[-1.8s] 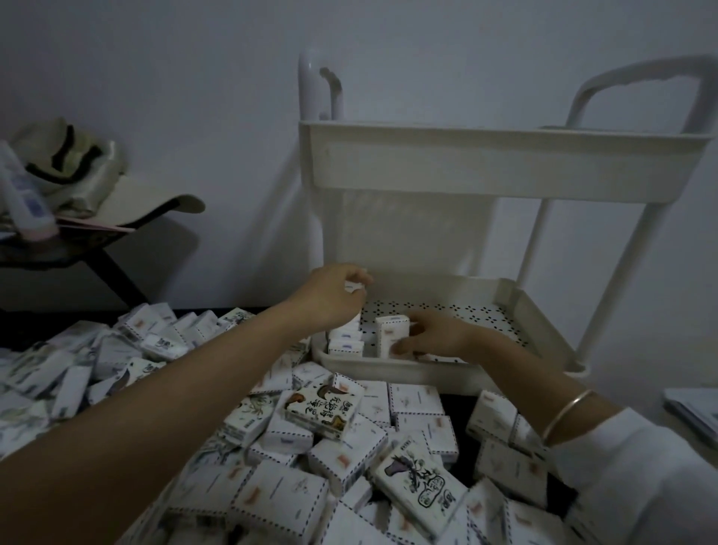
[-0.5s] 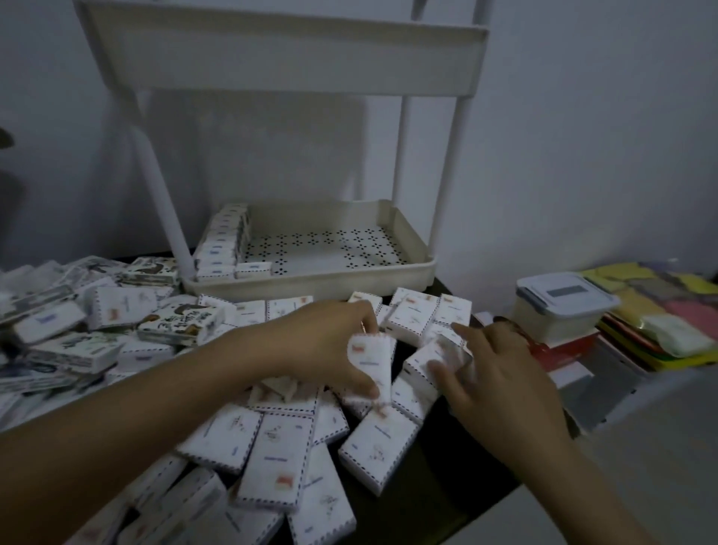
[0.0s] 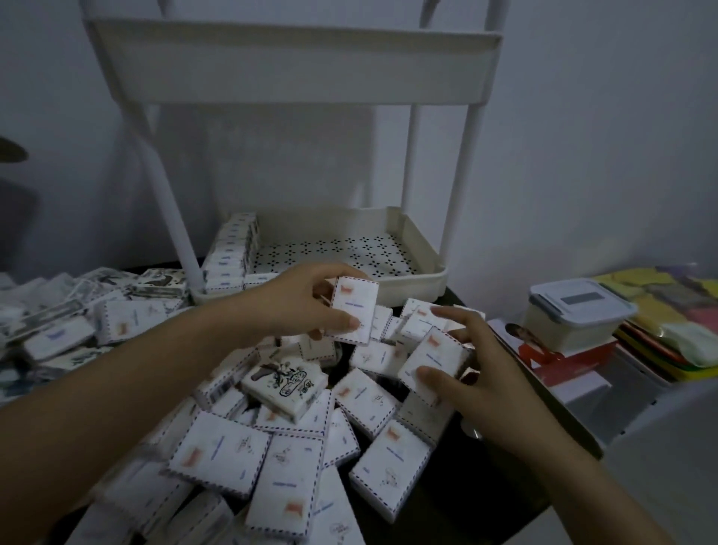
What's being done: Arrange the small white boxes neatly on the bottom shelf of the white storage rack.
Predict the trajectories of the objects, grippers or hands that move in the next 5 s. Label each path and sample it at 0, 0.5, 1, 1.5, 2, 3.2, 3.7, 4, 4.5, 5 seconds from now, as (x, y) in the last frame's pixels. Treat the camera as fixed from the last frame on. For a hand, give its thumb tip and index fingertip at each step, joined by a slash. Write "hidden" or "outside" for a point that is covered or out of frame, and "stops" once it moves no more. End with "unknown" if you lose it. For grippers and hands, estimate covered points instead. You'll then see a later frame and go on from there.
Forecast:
small white box: (353, 309) (296, 236) (266, 234) (269, 271) (259, 269) stops
small white box: (433, 363) (342, 245) (320, 242) (293, 247) (271, 261) (257, 260) stops
small white box: (221, 372) (221, 372) (221, 372) (221, 372) (221, 372) (239, 346) (244, 298) (277, 261) (269, 211) (266, 246)
small white box: (365, 400) (365, 400) (365, 400) (365, 400) (365, 400) (367, 398) (350, 333) (319, 291) (319, 238) (307, 237)
left hand: (355, 322)/(374, 286) (312, 212)/(310, 227) (269, 243)/(285, 215) (261, 269)/(277, 267) (245, 242)/(268, 249) (237, 375)/(261, 313) (252, 313)/(268, 266) (273, 249)/(284, 255) (276, 203)/(269, 210) (266, 248)/(267, 235)
right hand: (414, 367)/(425, 315) (324, 256)/(336, 236) (307, 231)/(329, 226) (279, 243)/(295, 231) (259, 249)/(266, 268) (363, 411)/(336, 364) (341, 344)/(331, 303) (309, 296)/(301, 257) (313, 233)/(317, 213) (308, 217)/(302, 213)

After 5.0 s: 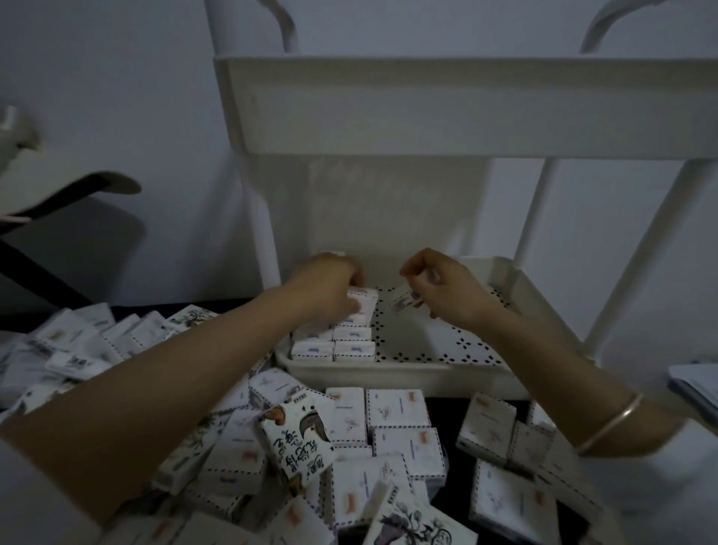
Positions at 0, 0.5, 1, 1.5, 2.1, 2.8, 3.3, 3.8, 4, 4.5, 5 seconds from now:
small white box: (408, 297) (368, 284) (359, 291) (349, 298) stops
small white box: (408, 452) (408, 452) (408, 452) (408, 452) (428, 460) (396, 325) (386, 260) (371, 240) (369, 273) (359, 281) (350, 290)
small white box: (514, 501) (514, 501) (514, 501) (514, 501) (508, 511) (476, 358) (424, 292) (425, 275) (415, 278) (368, 269) (356, 278)
left hand: (358, 303)/(359, 285) (339, 298)/(362, 294) (380, 337)/(393, 346) (428, 437)/(425, 414) (435, 477)/(431, 430) (393, 313)/(410, 297) (418, 270)/(386, 248) (370, 243)/(370, 231) (358, 278)/(364, 257) (347, 287)/(356, 276) (375, 368)/(382, 366)
right hand: (412, 273)/(403, 266) (356, 287)/(357, 270) (361, 299)/(355, 291) (467, 376)/(456, 381) outside/(508, 469) (481, 357)/(470, 333) (444, 304)/(414, 290) (430, 276)/(438, 249) (419, 276)/(429, 258) (363, 274)/(365, 261) (386, 278)/(385, 256)

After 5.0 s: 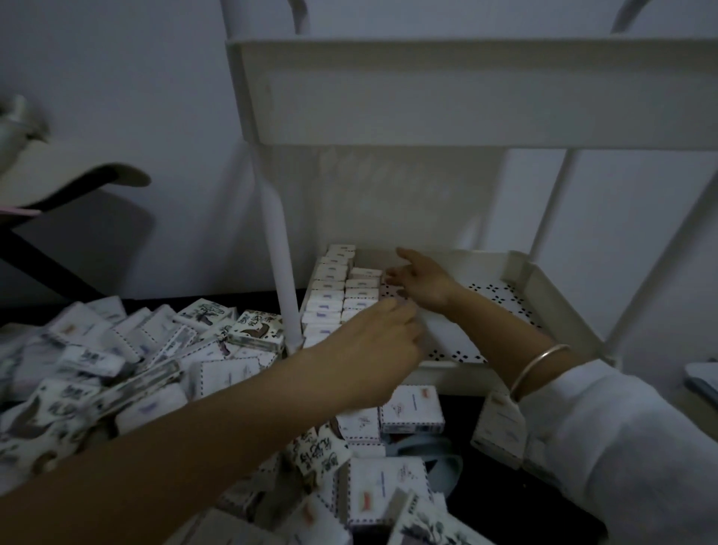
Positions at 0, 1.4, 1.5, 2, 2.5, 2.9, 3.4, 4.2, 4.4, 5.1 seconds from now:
small white box: (411, 408) (413, 360) (401, 343) (371, 289) (372, 233) (362, 235) (371, 250) (369, 275) (367, 276) (363, 278)
small white box: (500, 428) (489, 411) (495, 379) (422, 280) (404, 282) (410, 291) (407, 298) (391, 278) (383, 269) (367, 268)
left hand: (388, 365)/(395, 363) (423, 372)/(411, 339) (416, 352)/(408, 314) (380, 288)/(374, 269) (357, 230)/(363, 202) (354, 219)/(353, 201) (358, 247)/(364, 237) (368, 262)/(364, 254) (366, 261)/(360, 256) (337, 253)/(336, 251)
right hand: (398, 273)/(397, 250) (482, 430)/(486, 369) (484, 395)/(486, 346) (406, 258)/(427, 267) (384, 262)/(382, 254) (384, 272)/(378, 273) (378, 278)/(371, 278) (386, 260)/(399, 233) (375, 261)/(383, 250) (373, 280)/(369, 266)

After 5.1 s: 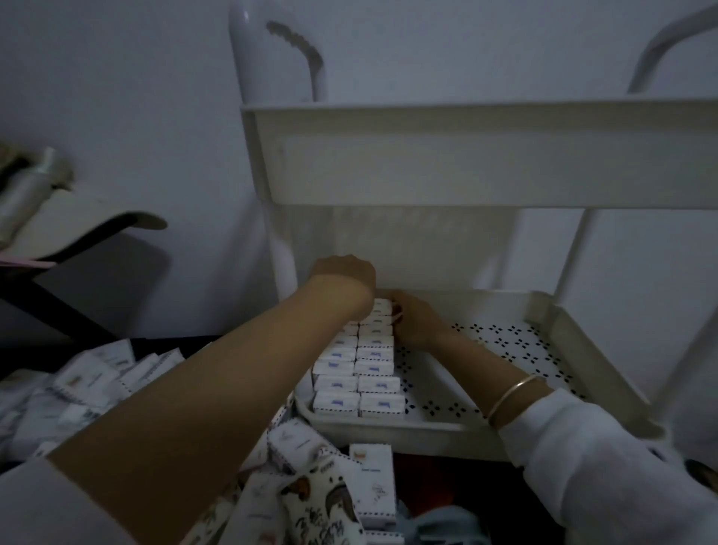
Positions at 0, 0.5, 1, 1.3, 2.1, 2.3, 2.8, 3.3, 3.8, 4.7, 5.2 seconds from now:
small white box: hidden hidden outside outside (513, 455) (486, 403) (403, 285) (390, 283) (390, 297) (390, 302) hidden
small white box: hidden hidden outside outside outside (604, 500) (493, 349) (467, 333) (444, 294) (431, 304) (406, 287)
left hand: (350, 297)/(349, 293) (462, 367)/(484, 378) outside/(685, 466) outside/(651, 498) (521, 478)/(536, 416) (503, 421)/(500, 383) (406, 280)/(400, 245) (383, 284)/(389, 267) (381, 292)/(388, 284) (379, 288)/(381, 291) (379, 287)/(383, 291)
right hand: (387, 321)/(383, 305) (467, 335)/(453, 333) outside/(695, 491) outside outside/(620, 470) (570, 489)/(563, 452) (464, 366)/(494, 308) (446, 346)/(465, 300) (433, 290)/(440, 296) (424, 275)/(427, 281) (402, 288)/(404, 269)

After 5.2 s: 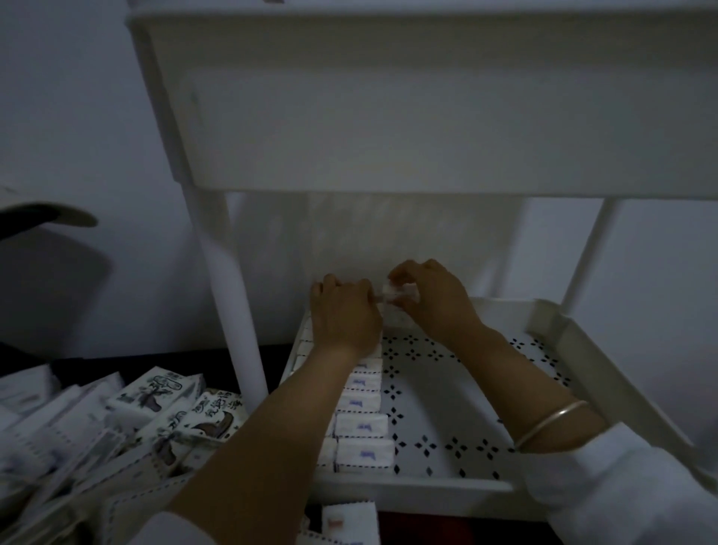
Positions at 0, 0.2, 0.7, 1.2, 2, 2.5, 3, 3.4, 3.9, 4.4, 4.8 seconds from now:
small white box: (395, 294) (388, 301) (377, 304) hidden hidden hidden hidden hidden hidden hidden hidden
small white box: hidden hidden hidden hidden outside outside (447, 408) (429, 443) (425, 457) stops
small white box: outside outside outside outside outside outside outside (539, 418) (438, 410) (427, 419) (418, 426)
left hand: (364, 295)/(368, 299) (360, 295)/(364, 296) (348, 298)/(352, 286) (508, 353)/(521, 346) outside outside (443, 397)/(466, 368) (428, 457)/(441, 410) (411, 433)/(434, 413) (407, 460)/(444, 488) outside
right hand: (390, 296)/(392, 274) (385, 304)/(381, 283) (391, 317)/(381, 327) (557, 445)/(522, 451) outside outside (635, 534)/(613, 461) (546, 403)/(542, 352) (435, 419)/(439, 393) (426, 416)/(420, 375) (658, 505)/(643, 462)

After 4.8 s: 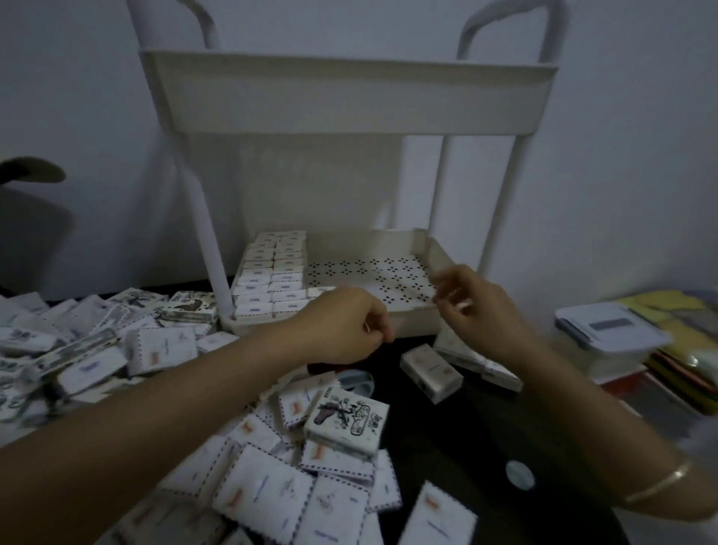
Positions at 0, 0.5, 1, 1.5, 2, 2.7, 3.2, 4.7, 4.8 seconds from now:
small white box: (431, 372) (434, 372) (407, 355) (393, 328) (349, 257) (331, 256) (322, 285) stops
small white box: (503, 376) (503, 365) (505, 373) (434, 349) (395, 294) (373, 256) (337, 263) (319, 278) (319, 278)
small white box: (307, 397) (307, 397) (307, 397) (307, 397) (307, 397) (307, 397) (307, 397) (356, 365) (363, 356)
left hand: (378, 331)/(394, 342) (426, 369)/(434, 341) (412, 366)/(411, 343) (383, 330)/(402, 317) (366, 258)/(366, 271) (331, 256)/(332, 241) (318, 281)/(325, 282) (349, 377)/(358, 344) (356, 364)/(370, 331)
right hand: (438, 300)/(431, 281) (507, 363)/(512, 331) (502, 377)/(504, 332) (431, 355)/(428, 317) (398, 299)/(391, 274) (379, 253)/(372, 233) (337, 265)/(329, 249) (469, 347)/(481, 325) (463, 349)/(475, 325)

